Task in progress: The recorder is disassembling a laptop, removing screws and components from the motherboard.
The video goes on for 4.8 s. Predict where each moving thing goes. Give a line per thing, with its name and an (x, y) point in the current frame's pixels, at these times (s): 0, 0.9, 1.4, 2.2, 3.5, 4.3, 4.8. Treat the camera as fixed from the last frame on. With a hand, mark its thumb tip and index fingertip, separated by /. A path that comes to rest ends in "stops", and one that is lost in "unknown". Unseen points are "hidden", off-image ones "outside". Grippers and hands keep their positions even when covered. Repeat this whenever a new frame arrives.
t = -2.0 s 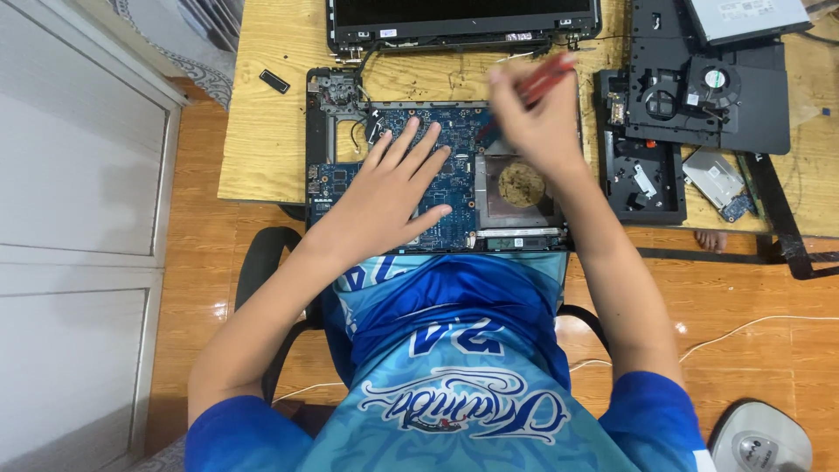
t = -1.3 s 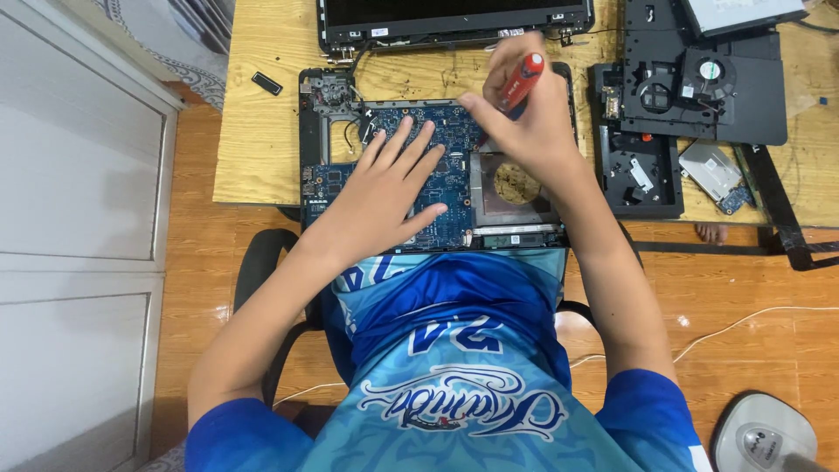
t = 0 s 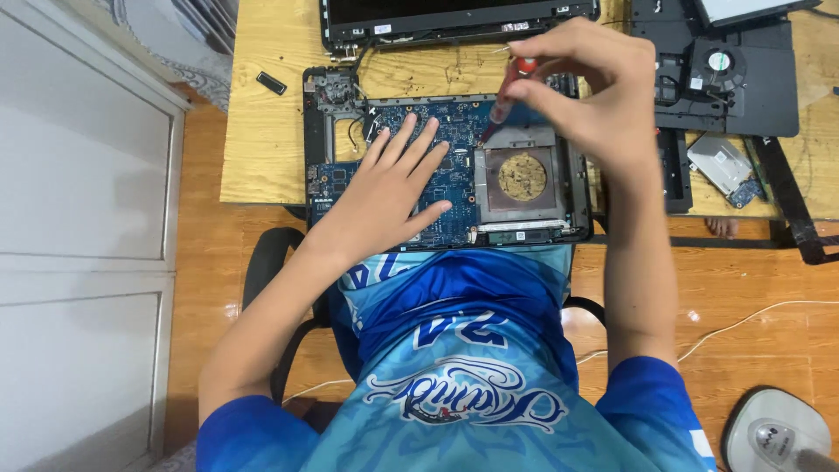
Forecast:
red-handled screwdriver: (507, 96) (503, 86) (509, 98) (515, 189) (522, 183) (537, 172) (524, 179)
blue laptop motherboard: (433, 167) (433, 167) (433, 167) (434, 170) (434, 162) (429, 157) (414, 153)
left hand: (448, 207)/(442, 143) (448, 206)/(441, 142) (447, 205)/(441, 143) (449, 208)/(444, 140) (454, 220)/(452, 138) (405, 210)/(453, 165) (411, 207)/(435, 168)
right hand: (513, 85)/(519, 53) (477, 77)/(481, 49) (488, 90)/(502, 75) (516, 208)/(521, 197) (533, 208)/(527, 187) (547, 202)/(544, 181) (535, 201)/(532, 181)

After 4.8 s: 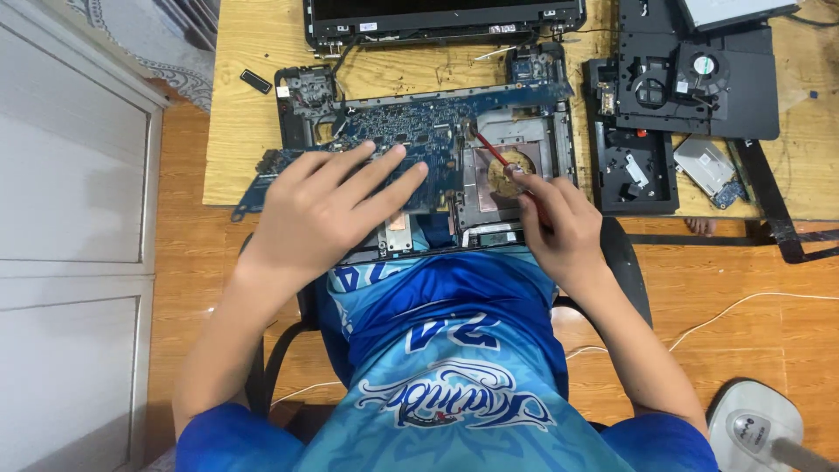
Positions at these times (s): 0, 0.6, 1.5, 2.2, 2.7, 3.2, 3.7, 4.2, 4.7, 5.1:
red-handled screwdriver: (513, 172) (514, 170) (545, 143) (562, 270) (716, 172) (671, 129) (570, 124) (537, 145) (481, 167) (485, 169)
blue laptop motherboard: (400, 147) (263, 88) (407, 114) (536, 159) (690, 91) (686, 56) stops
left hand: (398, 202)/(421, 162) (241, 141)/(232, 124) (358, 153)/(369, 127) (456, 138)/(491, 126) (543, 227)/(562, 185) (480, 248)/(489, 205) (428, 263)/(419, 202) (401, 172)/(389, 145) (331, 122)/(334, 117) (312, 135)/(289, 85)
right hand: (524, 195)/(520, 174) (524, 193)/(517, 169) (550, 181)/(541, 159) (529, 233)/(538, 255) (671, 151)/(671, 139) (590, 182)/(633, 130) (555, 134)/(546, 130) (518, 147)/(517, 137) (470, 182)/(460, 164) (477, 184)/(468, 165)

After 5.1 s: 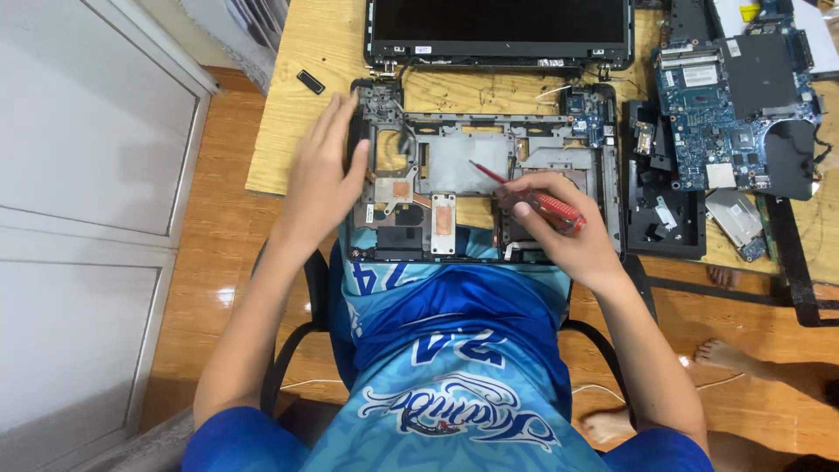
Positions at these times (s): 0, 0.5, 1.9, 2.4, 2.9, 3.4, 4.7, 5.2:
red-handled screwdriver: (527, 195) (525, 208) (450, 242) (531, 219) (540, 217) (546, 187) (531, 188) (556, 176)
copper heatsink with metal plates: (418, 201) (418, 201) (425, 199) (442, 138) (446, 150) (454, 151) (464, 163) (470, 159)
left hand: (364, 142)/(349, 93) (380, 151)/(372, 117) (403, 207)/(429, 168) (430, 160)/(427, 131) (430, 169)/(430, 142) (432, 168)/(438, 145) (441, 203)/(437, 163) (443, 198)/(445, 157)
right hand: (517, 209)/(511, 189) (517, 220)/(507, 204) (452, 269)/(439, 244) (519, 236)/(526, 215) (533, 220)/(538, 202) (545, 201)/(551, 184) (532, 199)/(557, 165) (560, 190)/(591, 157)

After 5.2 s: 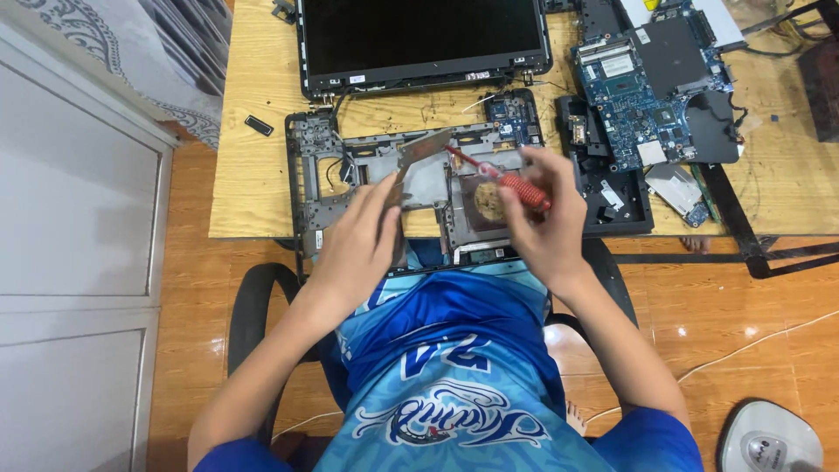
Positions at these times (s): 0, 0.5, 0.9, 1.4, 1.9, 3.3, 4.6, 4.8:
red-handled screwdriver: (496, 174) (489, 183) (505, 168) (497, 166) (505, 166) (545, 161) (486, 258) (506, 248)
copper heatsink with metal plates: (402, 170) (414, 182) (415, 166) (414, 167) (420, 172) (416, 139) (570, 147) (593, 133)
left hand: (396, 213)/(392, 174) (417, 233)/(407, 180) (401, 219)/(407, 168) (399, 220)/(410, 173) (402, 221)/(410, 169) (404, 198)/(415, 146) (545, 180)/(554, 155) (563, 162)/(563, 121)
right hand: (502, 187)/(522, 153) (499, 183)/(510, 153) (516, 176)/(532, 141) (521, 176)/(536, 140) (523, 176)/(558, 134) (571, 173)/(573, 162) (495, 280)/(499, 280) (514, 269)/(516, 272)

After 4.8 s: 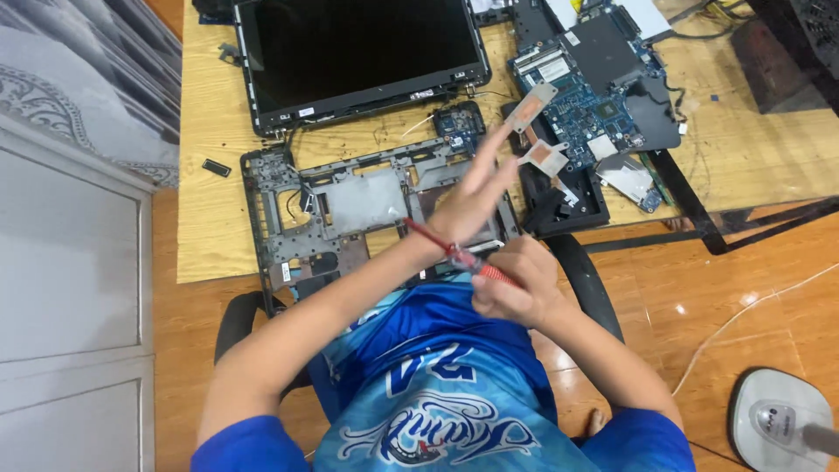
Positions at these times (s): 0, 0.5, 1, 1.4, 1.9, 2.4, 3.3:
red-handled screwdriver: (463, 257) (483, 168) (507, 155) (515, 187) (483, 214) (489, 225) (488, 215)
left hand: (510, 166)/(506, 127) (428, 288)/(432, 243) (412, 296)/(419, 254) (408, 298)/(415, 259) stops
right hand: (475, 276)/(474, 280) (504, 182)/(502, 176) (529, 165)/(526, 161) (526, 189)/(533, 175) (491, 216)/(495, 199) (509, 223)/(498, 209) (495, 204)/(492, 196)

